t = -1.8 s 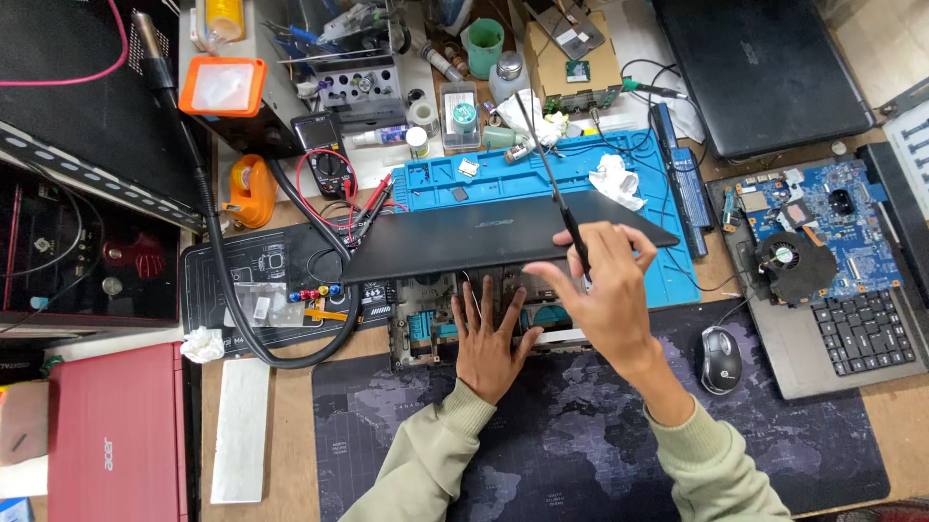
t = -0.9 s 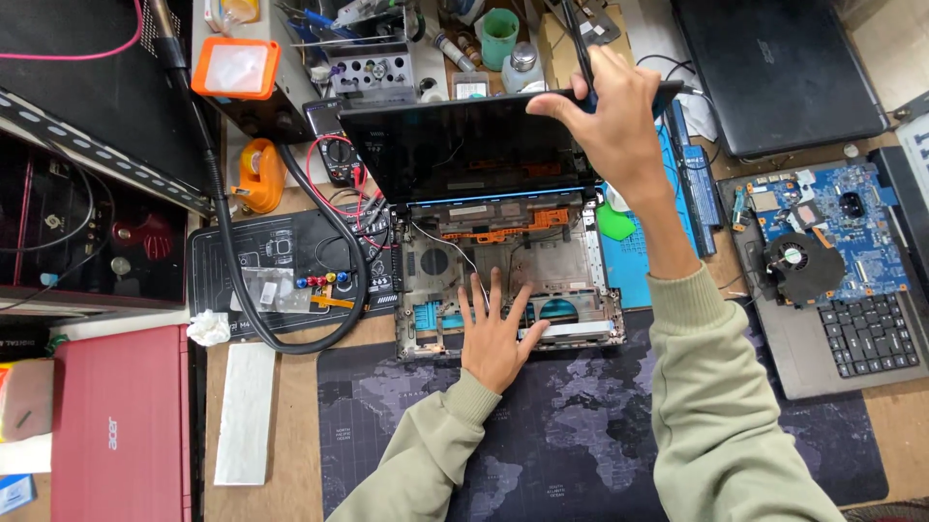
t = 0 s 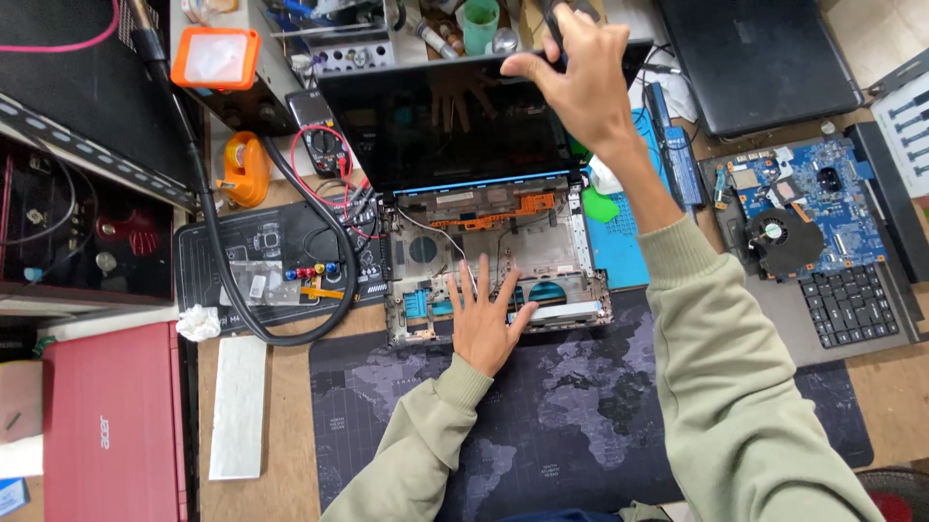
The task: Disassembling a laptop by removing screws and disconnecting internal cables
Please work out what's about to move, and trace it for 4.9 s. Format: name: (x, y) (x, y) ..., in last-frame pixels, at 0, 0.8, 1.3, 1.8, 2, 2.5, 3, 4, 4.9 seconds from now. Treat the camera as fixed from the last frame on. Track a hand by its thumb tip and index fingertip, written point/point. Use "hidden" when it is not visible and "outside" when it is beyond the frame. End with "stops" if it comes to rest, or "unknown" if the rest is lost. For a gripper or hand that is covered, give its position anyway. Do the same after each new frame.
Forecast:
partly disassembled black laptop: (488, 196) (488, 228) stops
long black-handled screwdriver: (552, 20) (560, 38) (591, 119) (620, 192) (622, 200) (624, 196) (625, 195) (616, 200) (622, 202)
left hand: (535, 306)/(516, 270) (552, 287)/(532, 268) (577, 292)/(554, 252) (573, 289)/(552, 254) stops
right hand: (496, 62)/(553, 60) (514, 118)/(565, 121) (603, 130)/(579, 154) (609, 202)/(609, 191) (636, 193)/(689, 152) (628, 199)/(659, 180) (630, 195)/(662, 178) (612, 194)/(645, 186) (624, 193)/(654, 185)

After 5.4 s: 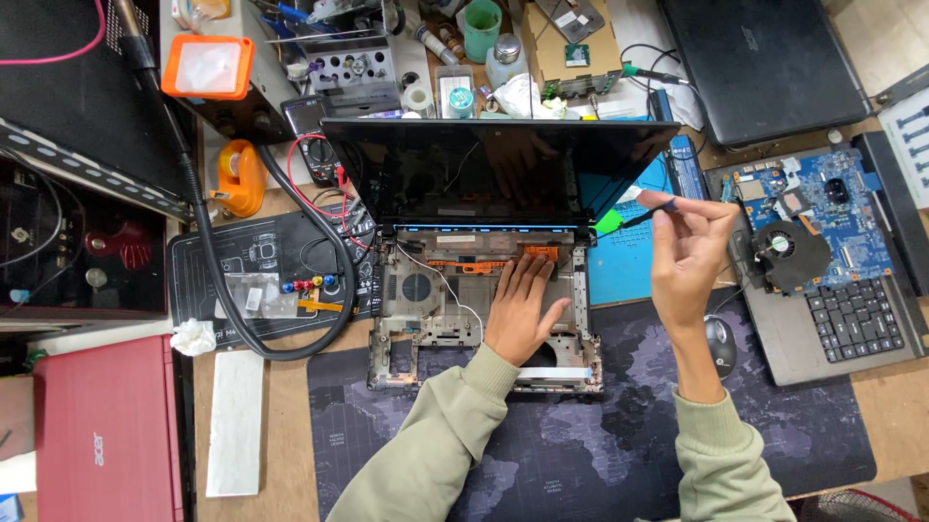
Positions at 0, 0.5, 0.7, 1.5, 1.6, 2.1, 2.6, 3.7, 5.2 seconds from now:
long black-handled screwdriver: (631, 222) (630, 223) (631, 225) (634, 226) (634, 221) (627, 222) (624, 220) (628, 223) (531, 306)
left hand: (572, 300)/(551, 264) (570, 299)/(550, 265) (570, 299)/(550, 265) (567, 299)/(551, 265) (567, 299)/(551, 265) (567, 299)/(551, 266) (566, 300)/(550, 267) (566, 300)/(551, 267) (543, 301)/(533, 285)
right hand: (655, 210)/(675, 204) (644, 211)/(667, 206) (635, 215)/(662, 211) (645, 212)/(675, 211) (649, 207)/(670, 202) (632, 214)/(660, 210) (627, 211)/(650, 205) (636, 211)/(665, 210) (513, 337)/(484, 340)

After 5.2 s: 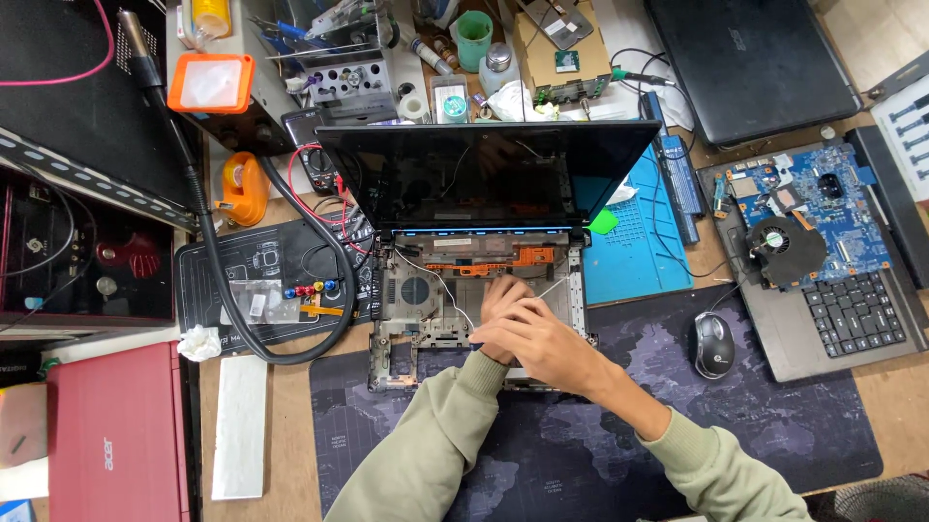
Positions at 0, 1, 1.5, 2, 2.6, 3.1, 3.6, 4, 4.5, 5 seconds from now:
partly disassembled black laptop: (482, 244) (482, 244) (482, 244) (482, 244) (492, 238) (492, 240) (493, 335) (493, 345) (477, 344) (454, 340)
long black-handled screwdriver: (525, 306) (507, 304) (507, 305) (502, 302) (421, 418) (322, 370) (239, 424) (243, 439) (233, 437) (230, 442)
left hand: (537, 301)/(528, 285) (497, 284)/(515, 303) (494, 284)/(512, 307) (488, 283)/(506, 307) (414, 406)/(422, 389) (297, 353)/(334, 369) (186, 422)/(252, 428) (190, 433)/(260, 438) (183, 433)/(248, 443) (173, 429)/(249, 449)
right hand: (507, 336)/(478, 339) (566, 261)/(555, 258) (559, 258)/(553, 256) (608, 212)/(606, 213) (611, 165)/(608, 165) (614, 156)/(612, 151) (585, 240)/(578, 236) (571, 268)/(568, 273) (565, 255)/(570, 261) (483, 194)/(491, 196)

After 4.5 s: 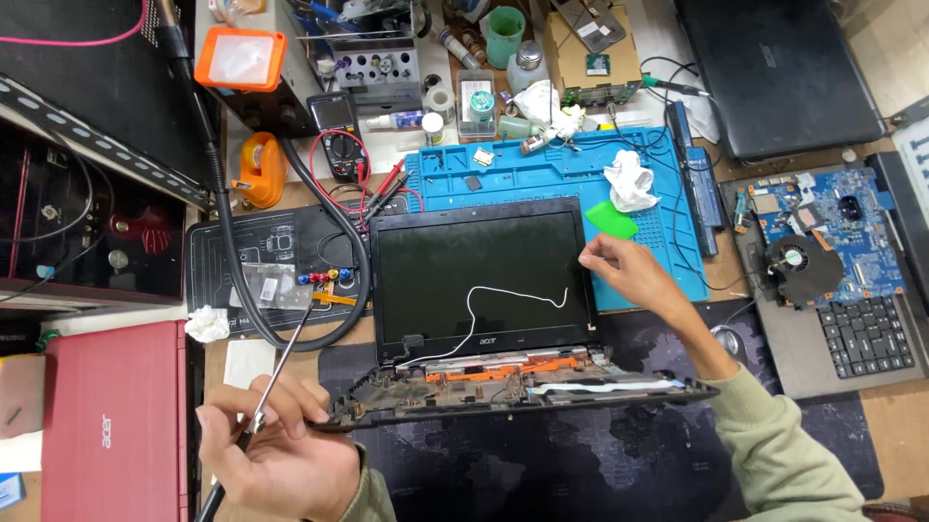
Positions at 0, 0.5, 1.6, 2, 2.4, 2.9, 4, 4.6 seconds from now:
partly disassembled black laptop: (493, 341) (463, 331) (435, 333) stops
right hand: (582, 258)/(586, 264) (506, 191)/(514, 193) (444, 154)/(437, 151) (443, 160)/(431, 155) (446, 155)/(422, 150) (446, 154)/(431, 149) (447, 154)/(427, 151) (452, 155)/(424, 154)

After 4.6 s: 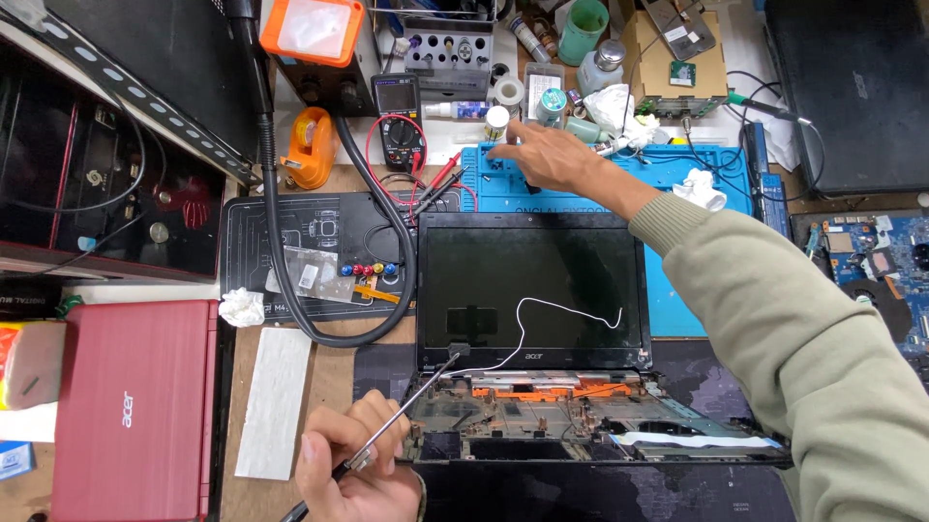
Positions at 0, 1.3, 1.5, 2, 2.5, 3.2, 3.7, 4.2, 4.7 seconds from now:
long black-handled screwdriver: (359, 457) (361, 456) (362, 453) (362, 454) (352, 355) (415, 270) stops
left hand: (312, 431)/(367, 462) (311, 431)/(369, 462) (314, 428)/(371, 458) (312, 427)/(368, 460) (329, 327)/(356, 364) (404, 245)/(420, 271) stops
right hand: (521, 155)/(491, 151) (497, 155)/(511, 155) (492, 157)/(505, 163) (487, 157)/(502, 154) (508, 146)/(514, 151) (511, 145)/(493, 147) (501, 154)/(499, 154) (497, 153)/(495, 150) (487, 153)/(485, 148)

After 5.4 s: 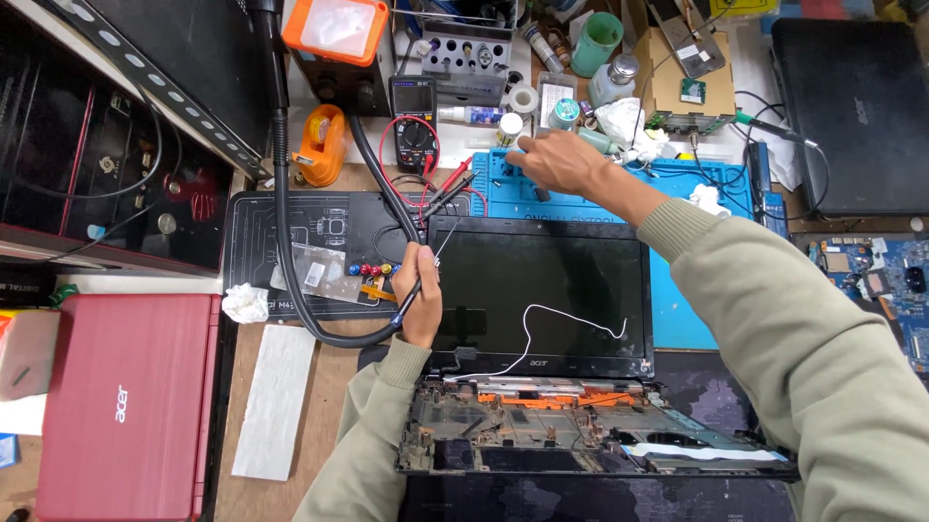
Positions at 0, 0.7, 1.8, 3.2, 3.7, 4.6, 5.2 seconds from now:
long black-handled screwdriver: (428, 270) (428, 270) (426, 270) (426, 270) (426, 269) (410, 317) (407, 339)
left hand: (421, 251)/(435, 275) (421, 251)/(435, 275) (419, 251)/(435, 275) (419, 251)/(435, 274) (420, 250)/(435, 274) (389, 294)/(422, 312) (378, 318)/(424, 331)
right hand: (525, 163)/(517, 161) (524, 163)/(513, 162) (529, 166)/(510, 170) (528, 163)/(508, 164) (530, 168)/(504, 170) (653, 279)/(658, 244) (646, 270)/(651, 263)

